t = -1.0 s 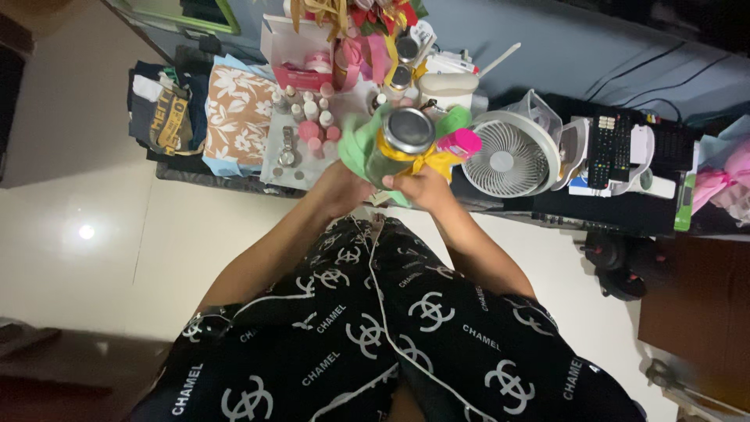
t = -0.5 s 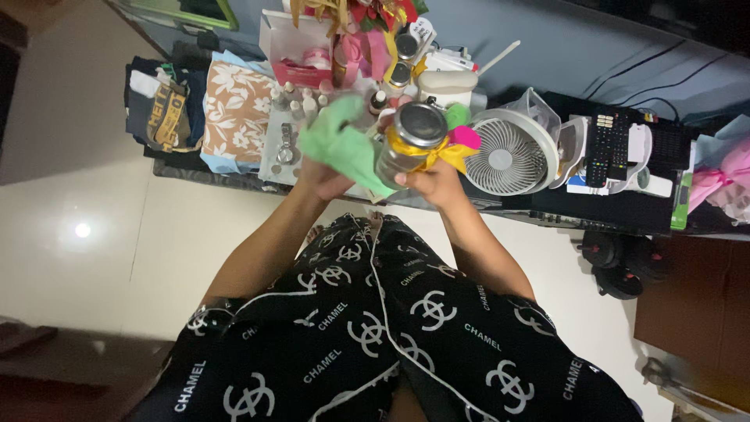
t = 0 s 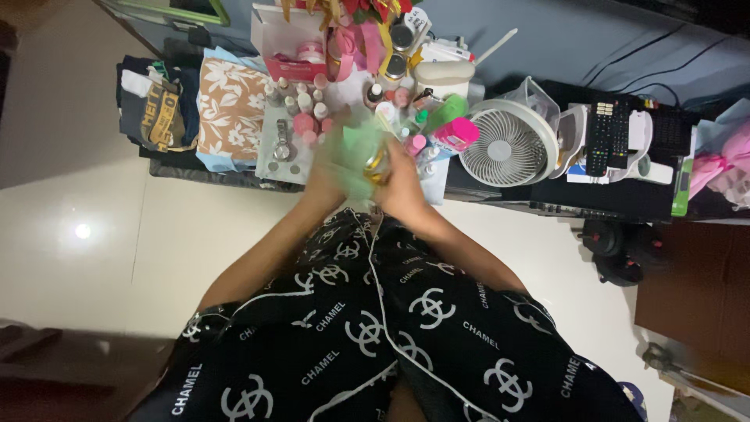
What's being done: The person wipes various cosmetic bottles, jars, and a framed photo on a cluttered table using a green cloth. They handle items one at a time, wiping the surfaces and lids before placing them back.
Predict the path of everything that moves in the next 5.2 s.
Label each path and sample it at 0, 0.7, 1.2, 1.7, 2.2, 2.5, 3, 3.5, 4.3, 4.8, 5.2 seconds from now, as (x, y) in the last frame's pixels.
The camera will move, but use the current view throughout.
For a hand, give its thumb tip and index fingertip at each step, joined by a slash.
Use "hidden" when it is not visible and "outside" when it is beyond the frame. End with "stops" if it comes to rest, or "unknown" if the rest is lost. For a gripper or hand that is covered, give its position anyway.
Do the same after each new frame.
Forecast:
green cloth: (349, 152) (373, 174) (355, 147) (339, 160) (332, 153) (338, 176) (349, 146) (344, 149) (397, 166) (389, 146) (386, 142)
glass jar with silver lid and yellow ribbon: (373, 162) (373, 163) (374, 165) (358, 171) (374, 159) (375, 157) (399, 144) (373, 176) (398, 180) (397, 165) (395, 153)
left hand: (374, 158)/(358, 124) (360, 133)/(360, 133) (352, 138)/(376, 133) (349, 145)/(372, 149) (336, 137)/(367, 136) (369, 171)/(376, 149) (363, 138)/(386, 136) (361, 158)/(366, 145) (388, 149)/(385, 132) (382, 131)/(383, 123) (384, 128)/(378, 116)
right hand: (360, 181)/(369, 140) (346, 192)/(351, 159) (356, 184)/(373, 137) (349, 199)/(348, 160) (350, 184)/(366, 142) (369, 177)/(367, 171) (387, 160)/(390, 141) (351, 198)/(365, 152) (362, 194)/(375, 159) (366, 183)/(380, 139) (371, 152)/(381, 116)

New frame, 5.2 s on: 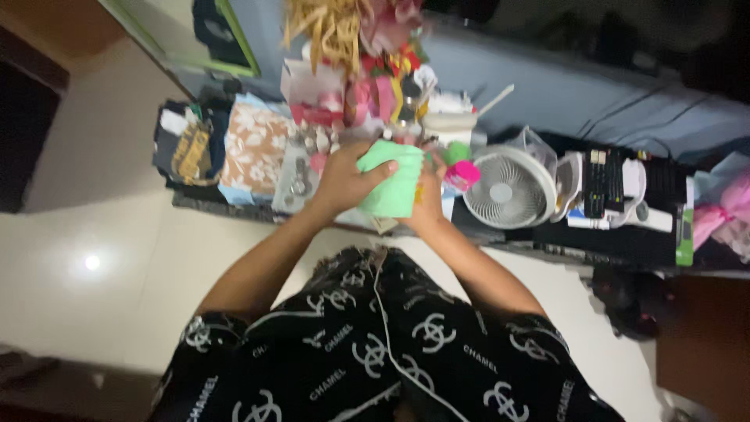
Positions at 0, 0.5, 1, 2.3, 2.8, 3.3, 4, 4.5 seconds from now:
green cloth: (393, 178) (385, 156) (390, 155) (380, 196) (359, 185) (361, 189) (351, 167) (343, 162)
glass jar with silver lid and yellow ribbon: (401, 187) (399, 173) (404, 170) (401, 156) (392, 170) (392, 170) (398, 88) (388, 96)
left hand: (391, 165)/(385, 154) (388, 157)/(382, 136) (383, 162)/(380, 126) (369, 136)/(394, 138) (351, 155)/(359, 145) (348, 153)/(361, 156) (341, 146)/(347, 145) (333, 141)/(342, 138)
right hand: (378, 186)/(389, 154) (372, 190)/(391, 148) (371, 177)/(387, 143) (376, 180)/(390, 144) (368, 192)/(380, 151) (384, 187)/(387, 149) (389, 97)/(402, 76) (380, 106)/(397, 88)

